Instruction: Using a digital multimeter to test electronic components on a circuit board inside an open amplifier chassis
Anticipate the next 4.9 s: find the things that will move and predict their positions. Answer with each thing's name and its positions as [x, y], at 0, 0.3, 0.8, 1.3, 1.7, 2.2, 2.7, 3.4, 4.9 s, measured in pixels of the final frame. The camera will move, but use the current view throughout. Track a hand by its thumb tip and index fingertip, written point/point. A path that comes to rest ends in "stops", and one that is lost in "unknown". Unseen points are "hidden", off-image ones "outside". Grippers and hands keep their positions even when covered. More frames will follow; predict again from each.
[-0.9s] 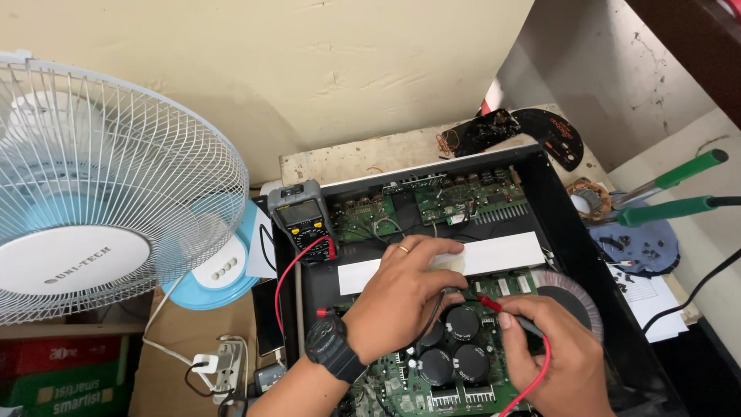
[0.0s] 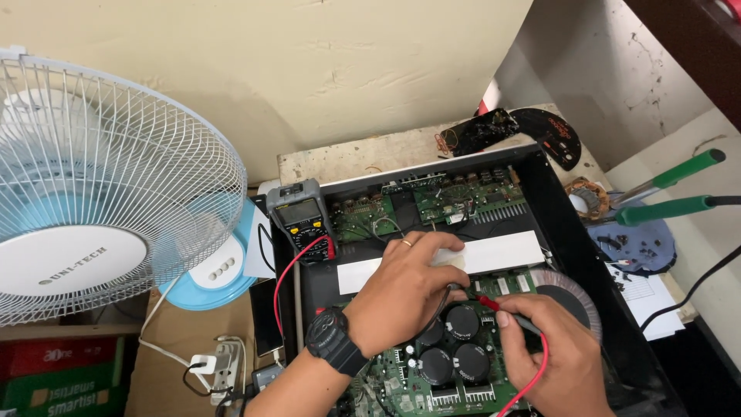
right hand: [506, 315]/[501, 306] [506, 316]/[502, 305] [506, 314]/[500, 304] [508, 314]/[502, 306] [507, 315]/[500, 305] [507, 314]/[500, 306] [507, 314]/[501, 305] [501, 314]/[497, 305] [493, 325]/[488, 309]

